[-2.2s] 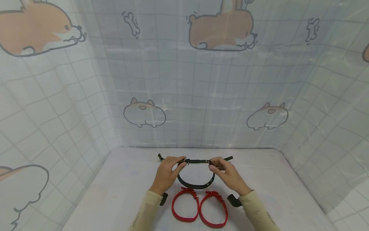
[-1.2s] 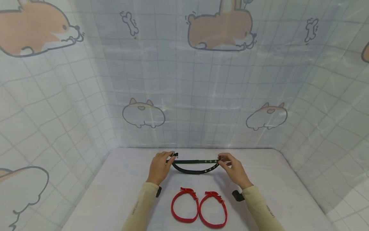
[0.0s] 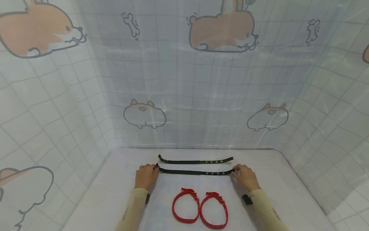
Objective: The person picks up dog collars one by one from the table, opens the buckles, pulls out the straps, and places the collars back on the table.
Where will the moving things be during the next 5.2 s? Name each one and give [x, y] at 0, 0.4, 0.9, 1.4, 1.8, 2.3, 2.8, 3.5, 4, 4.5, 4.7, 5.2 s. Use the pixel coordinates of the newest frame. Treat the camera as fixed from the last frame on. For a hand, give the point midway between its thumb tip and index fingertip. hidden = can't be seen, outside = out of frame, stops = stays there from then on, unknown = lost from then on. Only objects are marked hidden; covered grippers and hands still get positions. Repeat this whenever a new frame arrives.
red dog collar: [186, 221] [186, 221] [186, 221] [186, 221] [187, 212] [195, 209] [199, 202] [199, 200] [198, 199] [198, 198] [199, 200] [198, 196]
left hand: [151, 169] [150, 165] [177, 183] [182, 194] [183, 184] [191, 182] [197, 185] stops
right hand: [229, 173] [229, 170] [222, 168] [220, 170] [211, 175] [200, 181] [199, 186] [198, 186] [199, 188] [200, 185] [199, 189] [200, 186]

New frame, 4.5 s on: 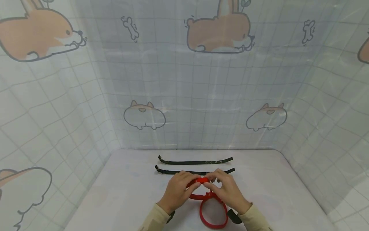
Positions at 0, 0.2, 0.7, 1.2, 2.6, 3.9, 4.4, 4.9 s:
red dog collar: [197, 197] [198, 199] [197, 195] [196, 196] [200, 196] [202, 200] [204, 203] [204, 203]

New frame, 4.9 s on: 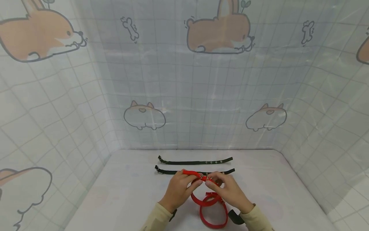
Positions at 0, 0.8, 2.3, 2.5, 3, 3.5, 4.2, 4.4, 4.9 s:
red dog collar: [204, 203] [204, 205] [205, 209] [206, 210] [205, 207] [205, 206] [206, 207] [206, 209] [208, 213]

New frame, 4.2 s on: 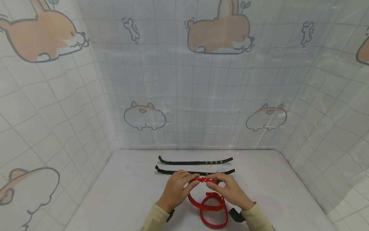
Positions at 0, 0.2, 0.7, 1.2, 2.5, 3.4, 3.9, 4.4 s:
red dog collar: [206, 208] [206, 210] [209, 215] [203, 209] [200, 179] stops
left hand: [194, 181] [193, 182] [196, 186] [191, 180] [176, 167] [155, 178] [155, 172] [168, 176]
right hand: [201, 183] [202, 184] [201, 188] [201, 178] [217, 167] [234, 180] [226, 175] [210, 193]

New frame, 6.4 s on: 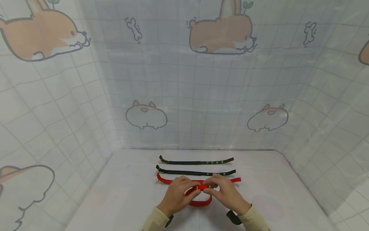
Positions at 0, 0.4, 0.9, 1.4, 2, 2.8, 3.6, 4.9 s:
red dog collar: [200, 203] [198, 202] [195, 197] [198, 197] [200, 197] [203, 198] [204, 203] [206, 206]
right hand: [197, 191] [198, 188] [200, 184] [199, 184] [198, 185] [198, 184] [200, 187] [201, 185]

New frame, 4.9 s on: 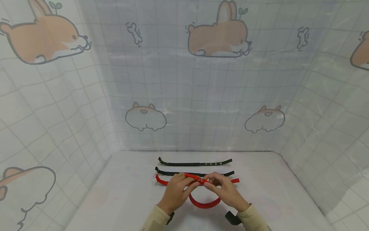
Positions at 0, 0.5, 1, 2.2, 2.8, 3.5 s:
red dog collar: [205, 205] [205, 206] [204, 209] [202, 214] [199, 212] [198, 196]
left hand: [193, 186] [194, 186] [194, 187] [194, 185] [186, 178] [177, 177]
right hand: [200, 184] [200, 185] [199, 186] [199, 186] [200, 184] [211, 178]

